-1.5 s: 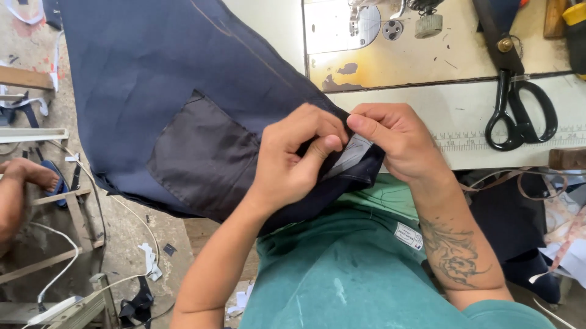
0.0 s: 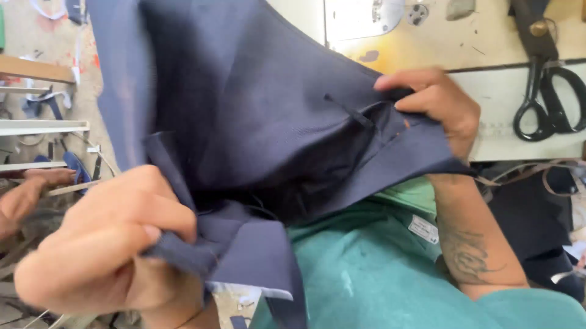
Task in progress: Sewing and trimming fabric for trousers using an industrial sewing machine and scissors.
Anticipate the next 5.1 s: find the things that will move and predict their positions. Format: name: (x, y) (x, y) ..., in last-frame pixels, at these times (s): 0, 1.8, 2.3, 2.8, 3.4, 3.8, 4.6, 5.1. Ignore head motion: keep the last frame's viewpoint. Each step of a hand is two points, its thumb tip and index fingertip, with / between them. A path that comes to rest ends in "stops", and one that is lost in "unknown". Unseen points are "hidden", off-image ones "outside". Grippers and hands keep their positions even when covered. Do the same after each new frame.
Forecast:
navy garment with black pocket linings: (256, 137) (118, 165) (230, 80) (230, 109) (186, 89) (178, 89) (235, 91) (239, 88)
right hand: (392, 109)/(399, 118) (276, 180)/(237, 174) (358, 171)/(351, 136) (376, 167)/(371, 137) (380, 22)/(386, 13) (450, 10)/(431, 12) (387, 108)/(374, 104) (373, 140)/(370, 125)

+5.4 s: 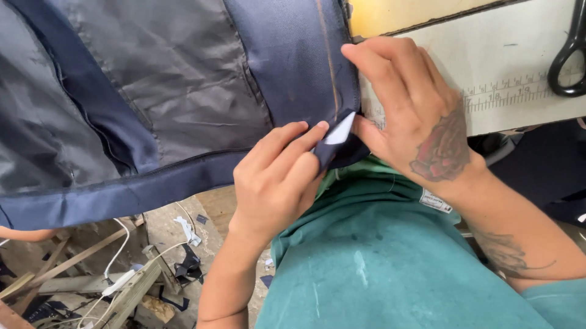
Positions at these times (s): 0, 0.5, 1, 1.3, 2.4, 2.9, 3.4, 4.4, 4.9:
navy garment with black pocket linings: (169, 101) (165, 97) (158, 86) (157, 92) (147, 87) (165, 86) (174, 88) (191, 90) (191, 87)
left hand: (320, 160)/(299, 175) (324, 172)/(306, 180) (337, 157)/(316, 166) (346, 168)/(320, 165) (336, 175)/(311, 178) (305, 141)/(301, 155) (324, 163)/(327, 145) (322, 164)/(337, 144) (339, 158)/(342, 144)
right hand: (351, 102)/(347, 53) (422, 69)/(431, 75) (386, 110)/(360, 87) (340, 118)/(349, 124) (415, 41)/(432, 47) unknown

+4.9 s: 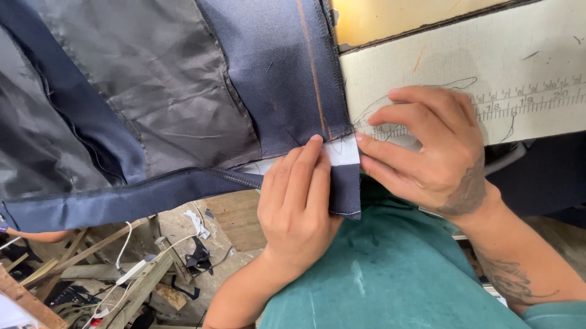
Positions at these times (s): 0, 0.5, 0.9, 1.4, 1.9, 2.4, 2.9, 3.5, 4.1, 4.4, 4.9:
navy garment with black pocket linings: (165, 105) (169, 100) (176, 82) (202, 82) (205, 75) (208, 74) (200, 73) (182, 78) (197, 80) (191, 75) (185, 77)
left hand: (318, 174)/(324, 157) (361, 162)/(333, 172) (330, 151)/(329, 176) (320, 151)/(323, 182) (320, 149)/(322, 176) (323, 149)/(321, 176) (350, 165)/(334, 157) (351, 168)/(347, 143) (387, 156)/(349, 152) (373, 146)/(346, 164) (362, 145)/(335, 137)
right hand: (357, 139)/(361, 145) (359, 138)/(363, 144) (349, 147)/(367, 139) (359, 137)/(375, 139) (369, 134)/(372, 141) (373, 132)/(374, 141) (374, 133)/(371, 142) (367, 144)/(378, 151) (389, 137)/(399, 138) (412, 120)/(401, 122) (369, 132)/(374, 138)

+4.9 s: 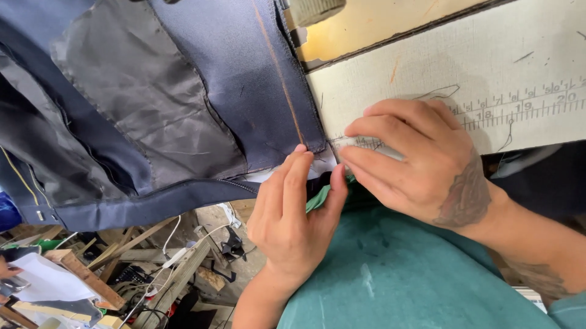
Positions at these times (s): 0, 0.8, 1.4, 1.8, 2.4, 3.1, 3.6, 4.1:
left hand: (336, 163)/(308, 156) (323, 165)/(310, 153) (333, 166)/(310, 151) (333, 152)/(307, 145) (292, 167)/(279, 135) (293, 165)/(280, 140) (292, 165)/(288, 142) (288, 166)/(291, 143)
right hand: (343, 149)/(350, 155) (341, 166)/(344, 166) (349, 164)/(352, 169) (379, 148)/(371, 152) (339, 166)/(327, 158) (333, 162)/(331, 160) (332, 163)/(325, 159) (334, 165)/(324, 159)

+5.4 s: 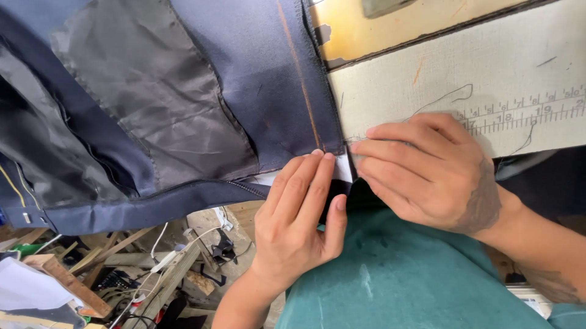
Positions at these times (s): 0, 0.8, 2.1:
navy garment with black pocket linings: (160, 110) (143, 141) (81, 5)
left hand: (338, 195)/(331, 158) (301, 146)/(298, 106) outside
right hand: (356, 160)/(362, 163) (327, 166)/(330, 165) (361, 10)/(358, 2)

